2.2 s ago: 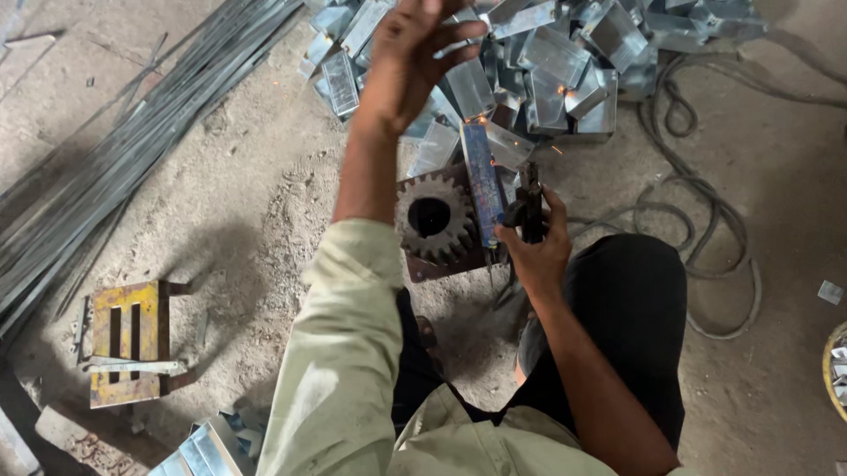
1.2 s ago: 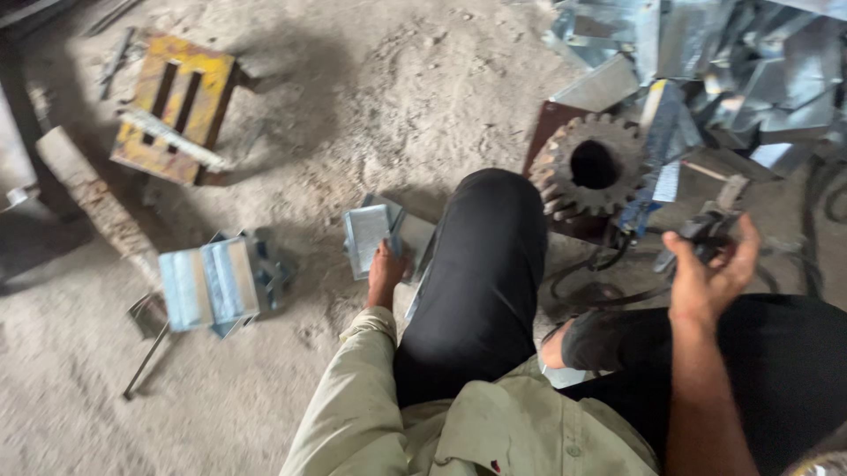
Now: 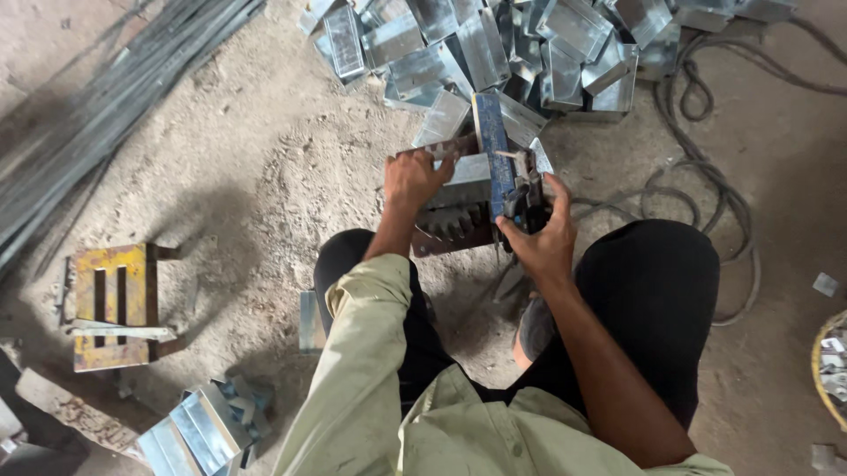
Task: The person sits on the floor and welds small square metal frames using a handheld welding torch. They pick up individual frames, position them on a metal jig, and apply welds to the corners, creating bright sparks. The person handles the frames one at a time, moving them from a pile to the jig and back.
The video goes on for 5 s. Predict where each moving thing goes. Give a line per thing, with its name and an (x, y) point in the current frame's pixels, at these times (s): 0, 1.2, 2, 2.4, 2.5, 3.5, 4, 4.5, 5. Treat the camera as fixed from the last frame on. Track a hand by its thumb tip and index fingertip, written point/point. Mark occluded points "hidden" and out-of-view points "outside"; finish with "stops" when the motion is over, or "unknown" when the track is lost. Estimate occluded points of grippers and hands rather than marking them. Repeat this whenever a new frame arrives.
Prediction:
black welding electrode holder: (528, 198) (529, 198) (527, 193) (546, 190) (545, 194) (519, 203) (514, 200) (512, 199) (528, 210)
galvanized metal box frame: (453, 178) (448, 182) (449, 185) (451, 182) (451, 182) (431, 162) stops
left hand: (455, 158)/(431, 174) (396, 145)/(396, 149) (399, 146)/(395, 149) (390, 143)/(389, 141) (411, 146)/(403, 138) (429, 161)/(420, 159) (399, 173)/(401, 178) (396, 178)/(397, 179) (427, 180)/(427, 163)
right hand: (501, 218)/(548, 175) (501, 220)/(540, 176) (502, 218)/(538, 176) (517, 209)/(560, 171) (514, 211)/(561, 173) (496, 230)/(530, 178) (496, 229)/(526, 178) (496, 229)/(524, 177) (520, 206)/(537, 179)

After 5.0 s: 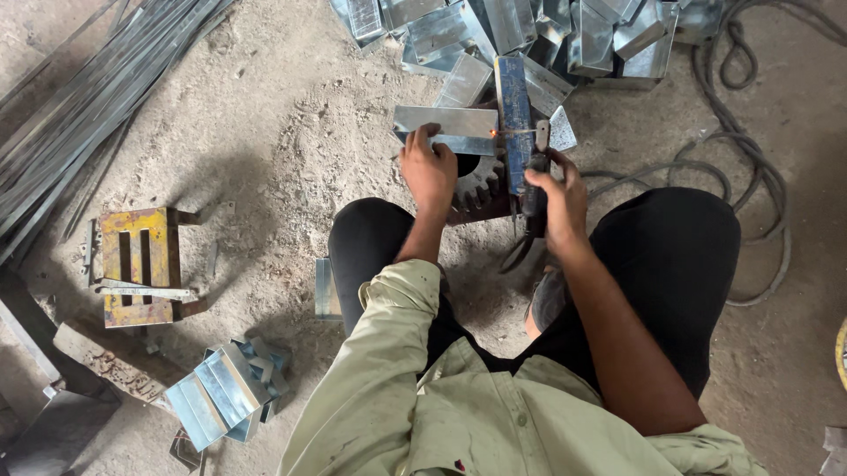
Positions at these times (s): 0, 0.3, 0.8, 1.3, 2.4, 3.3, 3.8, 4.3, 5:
black welding electrode holder: (536, 178) (519, 177) (523, 165) (524, 166) (544, 157) (541, 168) (543, 166) (566, 158) (545, 161)
galvanized metal box frame: (446, 130) (449, 127) (446, 130) (443, 131) (454, 147) (469, 149) (466, 148) (465, 156) (441, 129)
left hand: (435, 146)/(435, 129) (436, 144)/(426, 120) (420, 138)/(407, 131) (414, 142)/(400, 136) (451, 133)/(455, 130) (458, 138)/(455, 124) (447, 133)/(448, 116) (391, 115)/(376, 95) (435, 129)/(420, 123)
right hand: (529, 173)/(547, 146) (507, 202)/(527, 152) (504, 195)/(538, 143) (506, 192)/(534, 146) (516, 188)/(562, 141) (511, 194)/(553, 146) (517, 191)/(556, 148) (531, 176)/(583, 137) (515, 188)/(564, 142)

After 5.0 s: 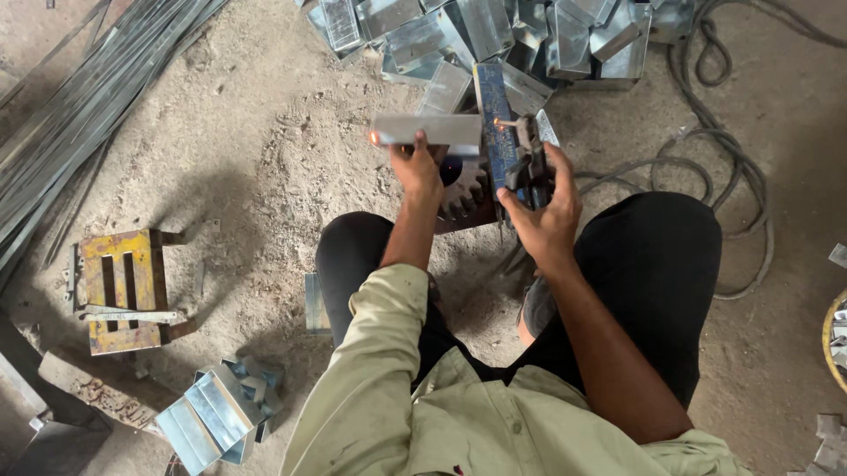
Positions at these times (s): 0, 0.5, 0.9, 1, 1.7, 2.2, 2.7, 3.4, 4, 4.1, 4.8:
black welding electrode holder: (529, 164) (505, 170) (505, 170) (502, 173) (521, 164) (530, 167) (525, 172) (514, 163) (505, 152) (504, 151) (263, 247)
galvanized metal box frame: (426, 134) (428, 134) (428, 134) (428, 135) (428, 136) outside hidden hidden hidden hidden hidden
pair of metal box frames: (206, 419) (206, 419) (206, 419) (206, 419) (206, 419) (206, 419) (206, 419) (206, 419) (188, 417) (197, 420) (212, 409)
left hand: (420, 133)/(405, 127) (421, 132)/(420, 139) (402, 148)/(398, 154) (395, 151)/(398, 155) (392, 150)/(396, 155) (449, 2)/outside (310, 247)/(311, 243) (364, 319)/(358, 312) (258, 379)/(194, 406) (255, 387)/(197, 416) (271, 377)/(224, 411)
right hand: (501, 192)/(547, 145) (487, 200)/(518, 147) (488, 197)/(515, 148) (485, 201)/(514, 150) (494, 190)/(535, 142) (502, 194)/(544, 147) (501, 197)/(539, 151) (501, 190)/(520, 145) (498, 184)/(514, 139) (501, 184)/(512, 139) (289, 259)/(242, 248)

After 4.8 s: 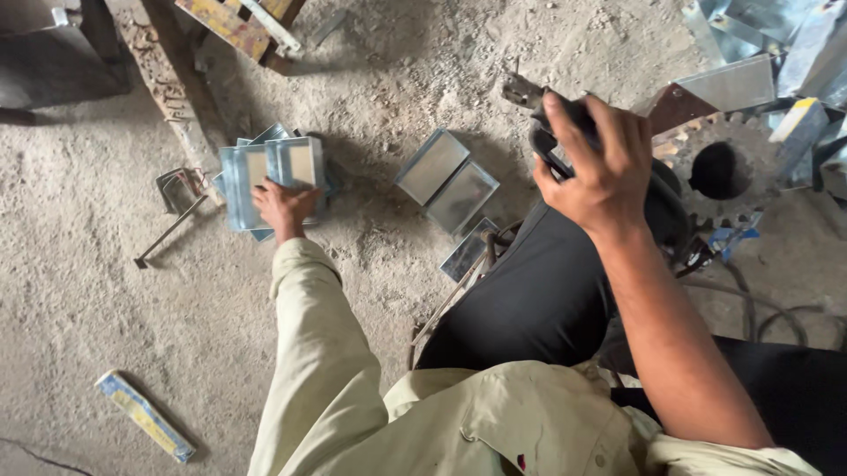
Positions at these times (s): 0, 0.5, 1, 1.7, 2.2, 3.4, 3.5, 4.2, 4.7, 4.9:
black welding electrode holder: (556, 119) (533, 108) (537, 102) (543, 116) (538, 117) (542, 106) (541, 109) (549, 109) (551, 118) (610, 128)
pair of metal box frames: (274, 178) (418, 150) (407, 162) (429, 167) (429, 167) hidden hidden hidden hidden hidden
pair of metal box frames: hidden (237, 157) (237, 157) (288, 163) (414, 154) (467, 146) (467, 146) hidden hidden hidden
pair of metal box frames: hidden hidden hidden (245, 161) (245, 161) (412, 167) (432, 164) (446, 186) stops
pair of metal box frames: hidden hidden hidden hidden hidden (285, 163) (285, 163) (285, 163) (332, 200) (337, 199)
left hand: (322, 189)/(256, 175) (463, 189)/(421, 149) (466, 163)/(401, 148) (340, 184)/(282, 178) (470, 206)/(425, 156) (461, 198)/(401, 178) (479, 198)/(420, 173) (304, 178)/(283, 189) (347, 220)/(347, 219) (353, 228)/(353, 226)
right hand: (547, 152)/(552, 101) (533, 144)/(538, 91) (533, 145)/(545, 94) (538, 152)/(549, 97) (537, 152)/(547, 102) (541, 146)/(551, 89) (541, 146)/(552, 92) (545, 146)/(557, 91) (545, 154)/(559, 97) (590, 157)/(635, 107)

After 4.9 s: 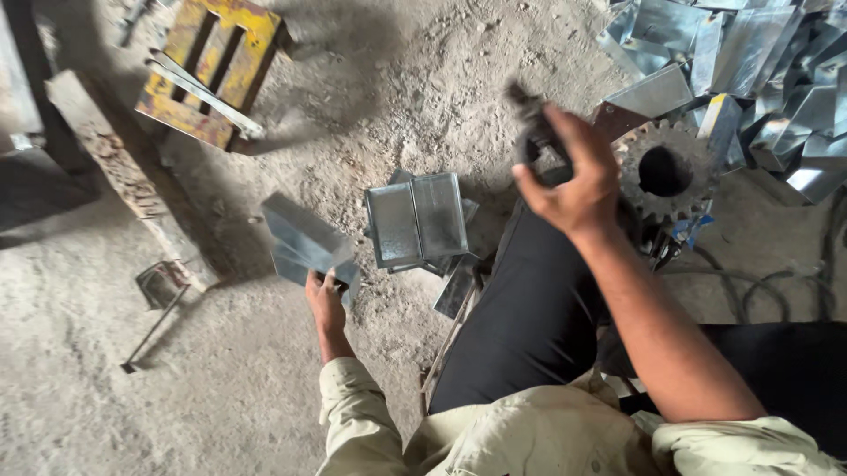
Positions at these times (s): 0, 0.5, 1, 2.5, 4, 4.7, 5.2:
black welding electrode holder: (536, 130) outside outside (835, 251) outside outside (836, 244)
galvanized metal box frame: hidden hidden (447, 180) (746, 172) (773, 121) (710, 133) (701, 133)
pair of metal box frames: (308, 245) (438, 225) (434, 208) stops
left hand: (333, 266)/(333, 265) (403, 235)/(404, 227) (452, 219)/(451, 210) (765, 139)/(738, 131) (738, 150)/(725, 126) (719, 137)/(700, 135) (674, 132)/(661, 145)
right hand: (526, 158)/(552, 107) outside outside (788, 245)/outside (830, 251)/outside (792, 255)/outside (783, 249)/outside

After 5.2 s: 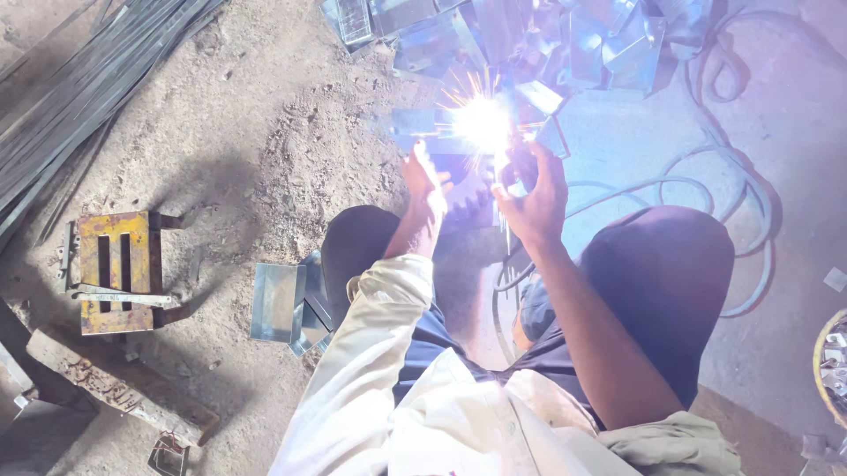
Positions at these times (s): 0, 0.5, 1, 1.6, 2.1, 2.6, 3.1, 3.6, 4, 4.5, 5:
black welding electrode holder: (519, 161) (530, 155) (542, 148) (535, 153) (523, 158) (523, 159) (542, 151) (535, 159) (518, 167) stops
galvanized metal box frame: (439, 130) (440, 133) (441, 136) (446, 151) (448, 148) (455, 143) (459, 144) (437, 127) (441, 135) stops
left hand: (416, 144)/(424, 153) (416, 147)/(424, 156) (429, 124)/(438, 126) (449, 133)/(451, 131) (452, 127)/(451, 117) (419, 107)/(416, 94) (440, 116)/(423, 92) (438, 124)/(425, 120) (439, 131)/(425, 135) (394, 149)/(403, 159) (396, 149)/(406, 157)
right hand: (497, 185)/(531, 142) (501, 178)/(532, 141) (511, 173)/(554, 136) (505, 179)/(546, 143) (497, 185)/(536, 143) (500, 184)/(535, 145) (511, 175)/(554, 139) (507, 182)/(548, 147) (496, 196)/(531, 157) stops

